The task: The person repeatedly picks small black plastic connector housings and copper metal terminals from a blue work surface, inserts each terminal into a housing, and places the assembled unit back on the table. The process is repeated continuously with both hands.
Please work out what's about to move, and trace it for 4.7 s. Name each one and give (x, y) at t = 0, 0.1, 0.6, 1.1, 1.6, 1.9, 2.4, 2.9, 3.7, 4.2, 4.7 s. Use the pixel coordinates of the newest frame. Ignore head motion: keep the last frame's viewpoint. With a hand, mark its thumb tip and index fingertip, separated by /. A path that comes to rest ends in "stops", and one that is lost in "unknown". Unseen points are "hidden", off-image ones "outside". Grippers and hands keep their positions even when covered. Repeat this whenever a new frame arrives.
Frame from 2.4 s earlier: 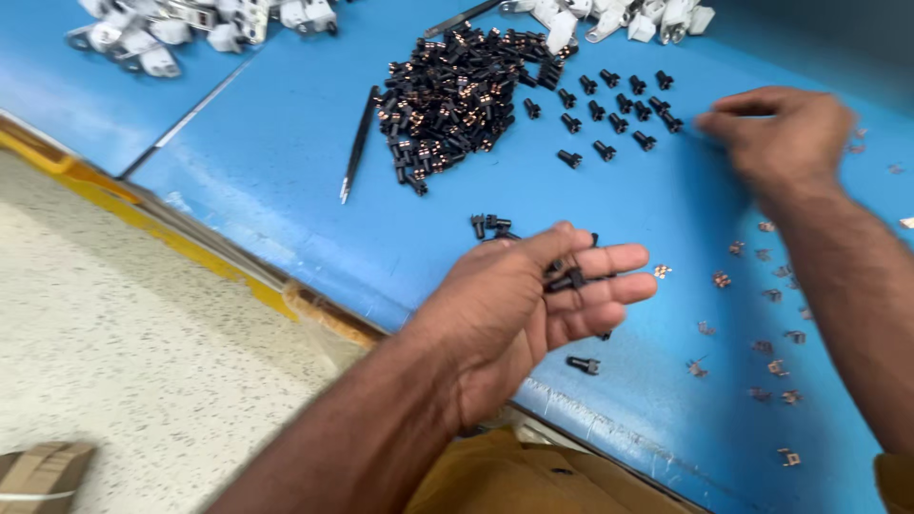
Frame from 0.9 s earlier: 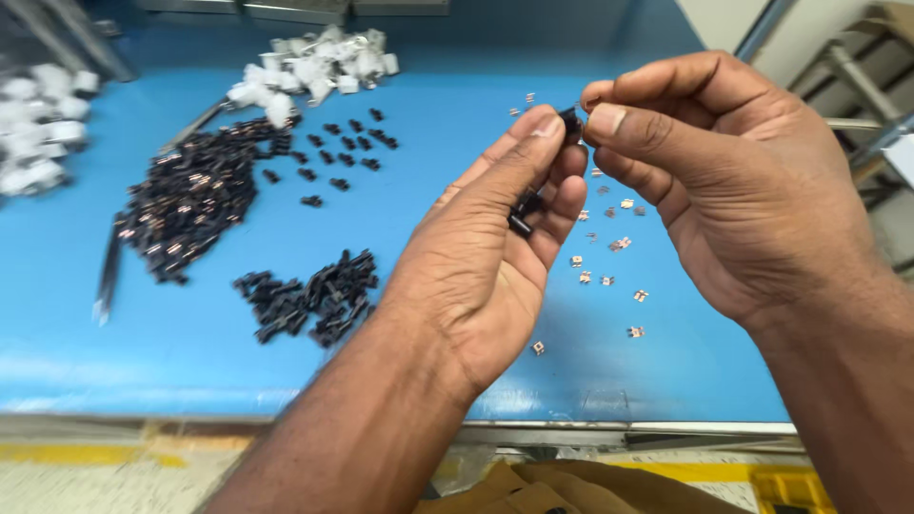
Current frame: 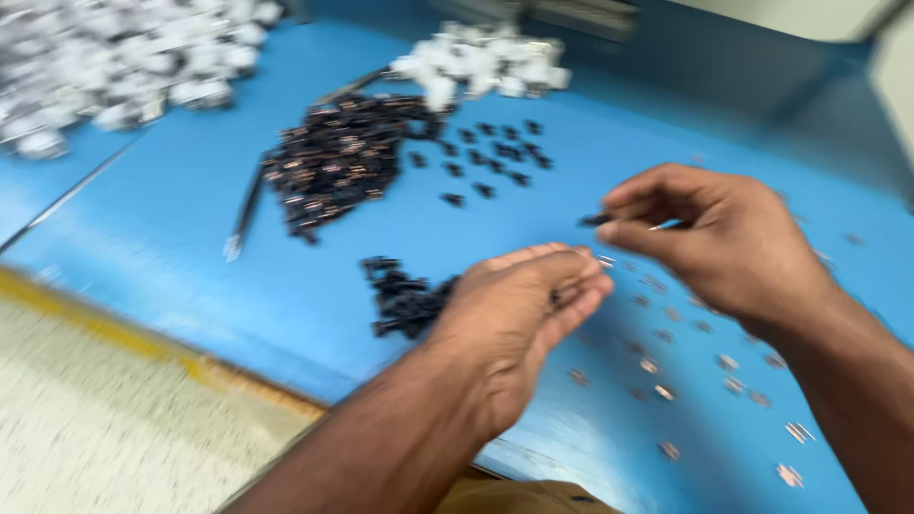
black plastic connector housing: (593, 220) (590, 180) (576, 136) stops
black plastic connector housing: hidden hidden hidden (582, 220) (539, 210) (541, 214) (582, 206) (587, 197) (592, 218) (559, 156) (559, 156)
black plastic connector housing: hidden hidden hidden (534, 266) (492, 263) (496, 259) (505, 253) (514, 245) (494, 233) (484, 227) (531, 202)
left hand: (582, 251)/(584, 258) (546, 258)/(548, 259) (520, 246)/(520, 248) (579, 225)/(593, 227) (529, 216)/(539, 213) (535, 217)/(548, 221) (570, 215)/(579, 213) (574, 202)/(581, 201) (549, 258)/(542, 260) (502, 231)/(503, 213) (540, 225)/(538, 210)
right hand: (624, 238)/(619, 219) (605, 189)/(610, 174) (603, 143)/(613, 126) (773, 183)/(778, 174) (701, 131)/(707, 128) (611, 199)/(606, 192) (614, 216)/(613, 200) (621, 202)/(621, 144) (625, 229)/(620, 189) (658, 153)/(673, 135) (678, 150)/(677, 137)

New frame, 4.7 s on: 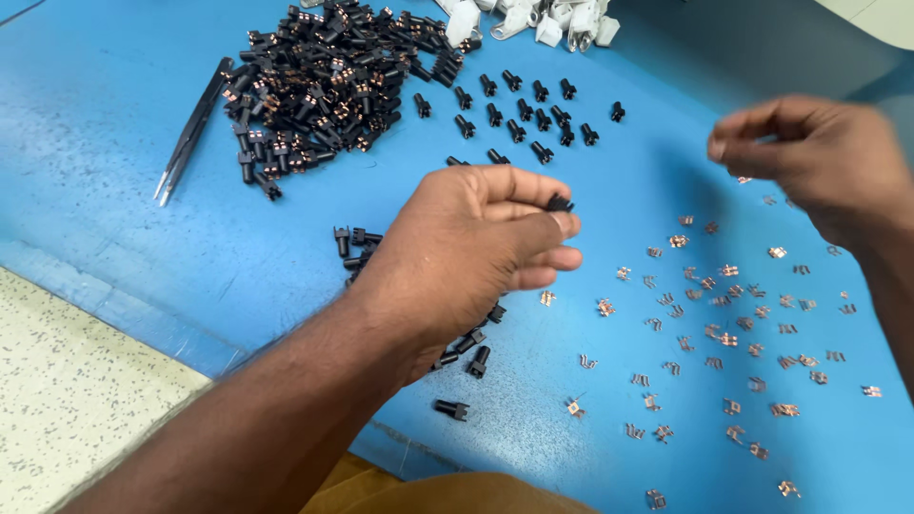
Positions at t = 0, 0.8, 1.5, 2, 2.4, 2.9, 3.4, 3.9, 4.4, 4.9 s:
black plastic connector housing: (560, 204) (584, 224) (588, 257) (630, 141) (623, 143) stops
handful of black connector housings: hidden hidden hidden (372, 269) (425, 297) (424, 276) (388, 180) (448, 243) (518, 271) (573, 245)
left hand: (556, 224)/(553, 199) (573, 233)/(572, 163) (581, 287)/(608, 213) (442, 314)/(403, 215) (477, 356)/(452, 270) (473, 269)/(419, 286) (399, 90)/(405, 140) (455, 173)/(498, 172) (530, 210)/(551, 217) (596, 177)/(615, 187)
right hand: (715, 149)/(718, 132) (614, 225)/(607, 190) (613, 266)/(601, 240) (632, 152)/(644, 146) (685, 162)/(704, 158) (839, 246)/(846, 254) (812, 192)/(825, 203) (802, 206)/(809, 215) (794, 207)/(795, 213) (789, 213)/(791, 215)

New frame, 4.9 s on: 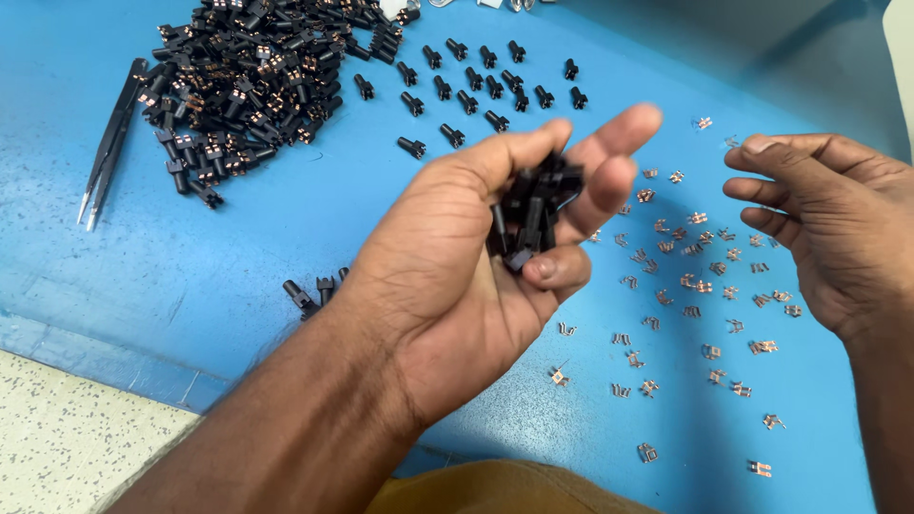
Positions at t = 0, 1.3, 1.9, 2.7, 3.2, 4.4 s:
handful of black connector housings: (533, 210) (494, 240) (441, 212) (483, 216) (481, 233) (490, 230)
black plastic connector housing: hidden (567, 138) (553, 126) (537, 123) stops
small copper terminal: (731, 141) (583, 134) hidden hidden hidden hidden
small copper terminal: (650, 174) hidden hidden (646, 194) (544, 147) (544, 147)
small copper terminal: hidden hidden hidden hidden (677, 177) (563, 189)
left hand: (549, 136)/(570, 144) (543, 131)/(548, 137) (434, 147)/(479, 152) (474, 162)/(519, 172) (475, 176)/(515, 185) (506, 161)/(532, 186)
right hand: (752, 150)/(754, 152) (596, 143)/(609, 72) (551, 129)/(564, 122) (661, 211)/(656, 190) (678, 173)/(686, 151) (572, 200)/(573, 187)

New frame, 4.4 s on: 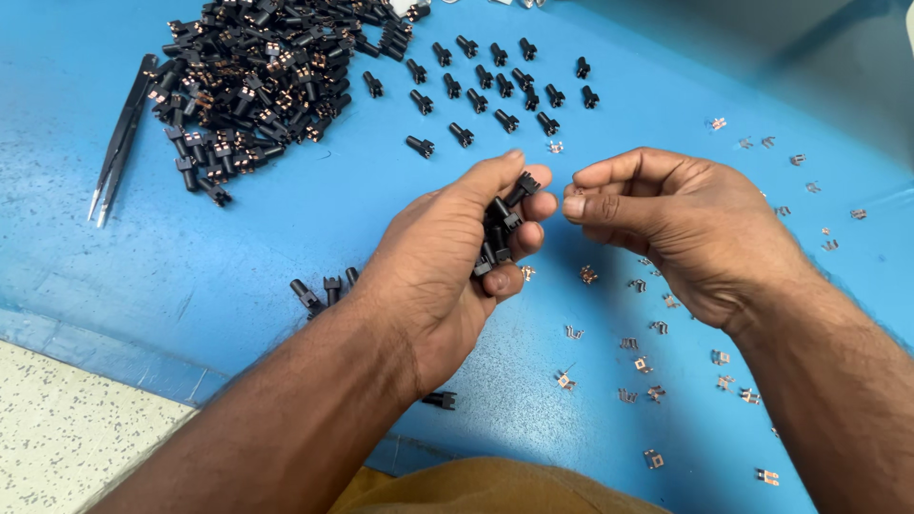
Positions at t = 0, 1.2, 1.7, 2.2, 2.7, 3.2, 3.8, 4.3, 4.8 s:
handful of black connector housings: (498, 231) hidden (520, 264) (490, 213) (487, 218) (495, 222) (497, 236) (467, 251) (487, 218)
black plastic connector housing: (524, 186) (578, 230) (594, 120) stops
black plastic connector housing: hidden hidden hidden (533, 154) (540, 137) (553, 132) (545, 147) (578, 161) (575, 129)
small copper terminal: (556, 147) (556, 147) (556, 147) (560, 137) (565, 126) (566, 126) hidden hidden hidden
left hand: (515, 161)/(542, 187) (565, 234)/(561, 237) (546, 209)/(554, 216) (523, 127)/(523, 124) (518, 107)/(526, 126) (533, 98)/(544, 121) (525, 118)/(527, 134) (481, 147)/(484, 189) (492, 154)/(511, 165)
right hand: (582, 201)/(582, 187) (599, 242)/(572, 156) (592, 131)/(604, 121) (554, 141)/(561, 133) (595, 128)/(606, 94) (585, 145)/(595, 109) (546, 164)/(564, 115) (579, 168)/(591, 157) (663, 103)/(683, 104)

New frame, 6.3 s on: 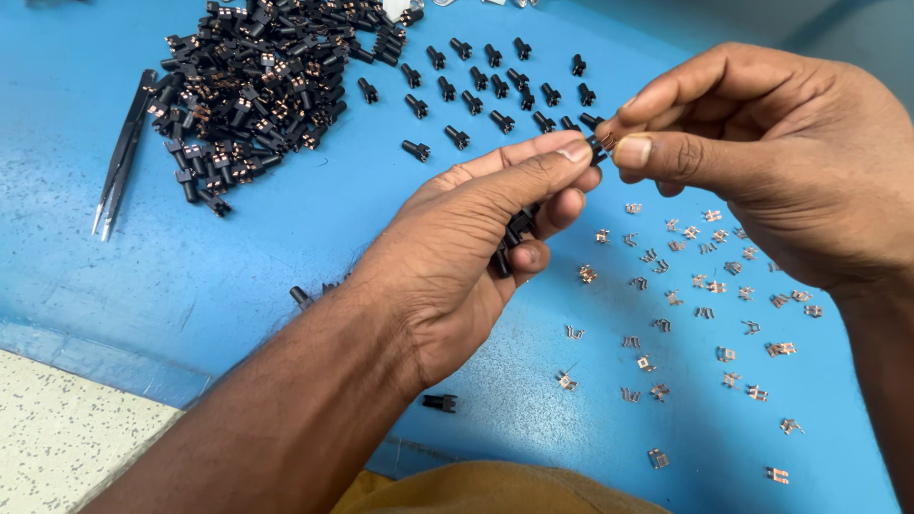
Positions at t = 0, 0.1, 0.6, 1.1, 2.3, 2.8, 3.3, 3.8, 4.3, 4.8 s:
handful of black connector housings: (514, 237) (516, 240) (528, 246) (527, 252) (517, 223) (512, 245) (505, 239) (499, 233) (463, 213) (491, 222)
black plastic connector housing: (594, 148) (599, 155) (618, 168) (630, 122) (618, 92) stops
black plastic connector housing: hidden hidden hidden hidden hidden (583, 178) (594, 230) (629, 122) (621, 115) (621, 115)
black plastic connector housing: hidden hidden hidden hidden hidden hidden hidden (528, 208) (494, 168) (559, 147)
small copper terminal: (607, 141) (606, 144) (619, 155) hidden hidden hidden hidden hidden hidden hidden
left hand: (573, 152)/(584, 151) (578, 157)/(589, 156) (599, 165)/(608, 168) (587, 176)/(573, 198) (543, 155)/(563, 169) (557, 181)/(569, 181) (575, 225)/(578, 228) (516, 168)/(543, 156) (478, 96)/(487, 122) (524, 129)/(540, 130)
right hand: (640, 147)/(637, 119) (642, 146)/(640, 117) (659, 157)/(657, 131) (662, 133)/(661, 118) (681, 166)/(682, 155) (603, 170)/(595, 152) (616, 227)/(605, 215) (629, 129)/(644, 121) (774, 135)/(789, 118) (721, 107)/(725, 100)

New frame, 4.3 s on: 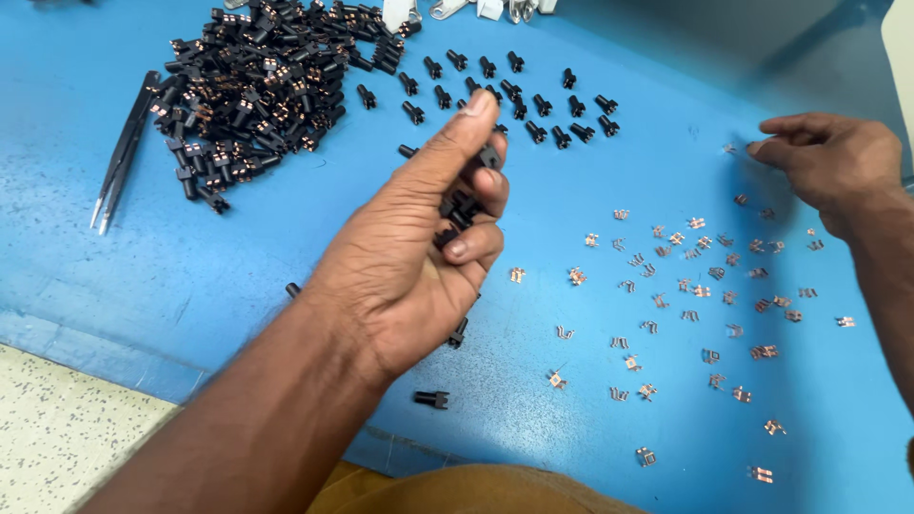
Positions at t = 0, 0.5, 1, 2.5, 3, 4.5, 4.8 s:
handful of black connector housings: (457, 214) (484, 224) (489, 222) (540, 246) (539, 242) hidden (511, 253)
black plastic connector housing: (488, 157) (547, 130) (566, 110) (629, 117) stops
black plastic connector housing: hidden hidden hidden hidden (611, 176) (596, 227) (595, 209)
small copper terminal: hidden hidden hidden hidden (756, 145) (606, 222) (600, 204)
left hand: (474, 102)/(482, 128) (517, 135)/(532, 138) (520, 128)/(531, 125) (562, 202)/(565, 209) (589, 185)/(588, 177) (583, 223)/(569, 217) (579, 210)/(568, 200)
right hand: (755, 151)/(769, 136) (704, 122)/(708, 116) (582, 129)/(578, 109) (634, 128)/(652, 122) (755, 159)/(768, 149) (614, 243)/(619, 220) (611, 223)/(594, 197)

